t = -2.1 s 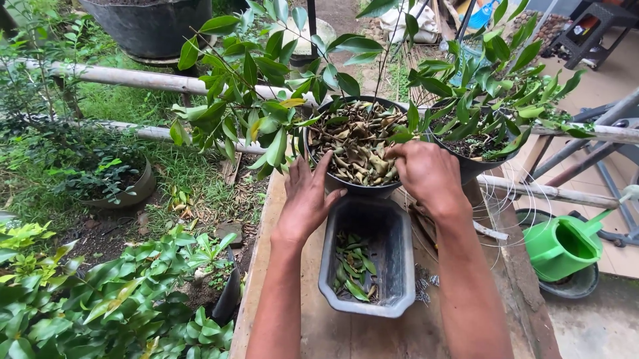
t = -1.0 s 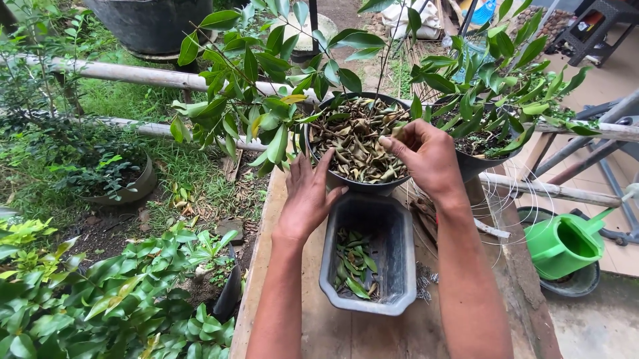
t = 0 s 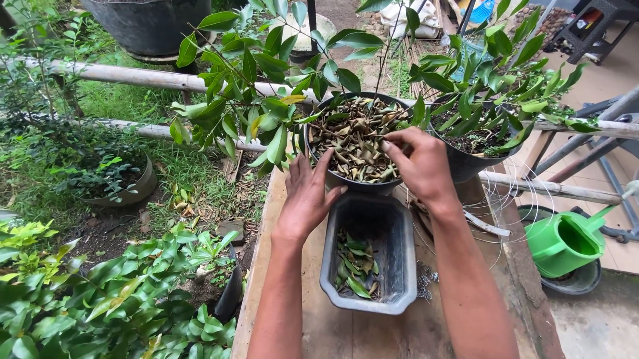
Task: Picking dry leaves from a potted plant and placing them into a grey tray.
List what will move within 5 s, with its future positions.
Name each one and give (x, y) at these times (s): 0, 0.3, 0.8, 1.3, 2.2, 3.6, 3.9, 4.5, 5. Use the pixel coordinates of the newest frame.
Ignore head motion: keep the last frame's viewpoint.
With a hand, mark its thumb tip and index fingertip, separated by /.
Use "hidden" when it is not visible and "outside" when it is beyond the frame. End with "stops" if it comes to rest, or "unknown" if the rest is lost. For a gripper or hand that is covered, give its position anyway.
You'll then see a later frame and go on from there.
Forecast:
small curled olive leaf: (386, 147) (382, 220) hidden hidden hidden hidden hidden hidden hidden
left hand: (344, 194)/(331, 154) (344, 194)/(330, 154) (343, 195)/(330, 154) (343, 194)/(331, 154) (343, 195)/(331, 154) (334, 189)/(317, 145) (329, 188)/(320, 146) (322, 191)/(311, 142) (320, 194)/(306, 147)
right hand: (383, 147)/(382, 140) (385, 218)/(378, 215) (403, 155)/(387, 151) (390, 159)/(383, 125) (390, 146)/(382, 146) (372, 171)/(365, 157) (340, 165)/(331, 159) (335, 167)/(335, 163) (352, 163)/(346, 159)

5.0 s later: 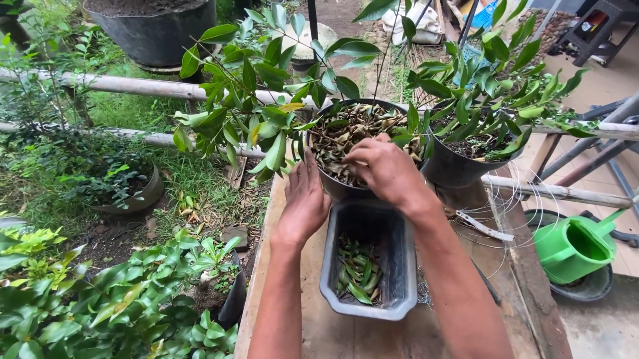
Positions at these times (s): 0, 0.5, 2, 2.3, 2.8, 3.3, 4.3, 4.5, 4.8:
left hand: (321, 200)/(307, 154) (319, 201)/(312, 152) (327, 195)/(318, 152) (326, 194)/(316, 152) (322, 193)/(315, 152) (317, 196)/(309, 148) (328, 193)/(328, 163) stops
right hand: (352, 169)/(347, 166) (367, 159)/(355, 153) (390, 168)/(384, 161) (374, 160)/(363, 159) (347, 161)/(345, 150) (338, 167)/(339, 157) (388, 156)/(389, 153) (391, 146)/(391, 146) (388, 167)/(388, 163)

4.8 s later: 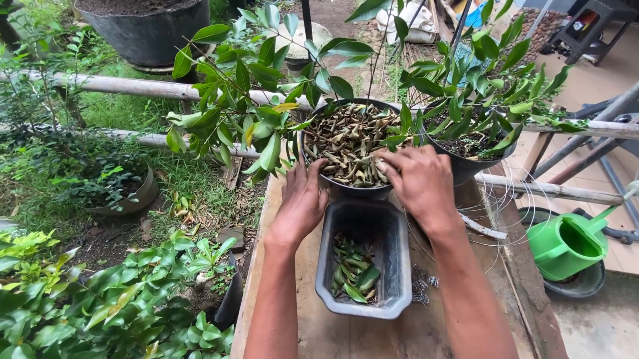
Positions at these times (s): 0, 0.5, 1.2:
right hand: (382, 165)/(382, 162) (379, 167)/(377, 160) (328, 169)/(328, 160)

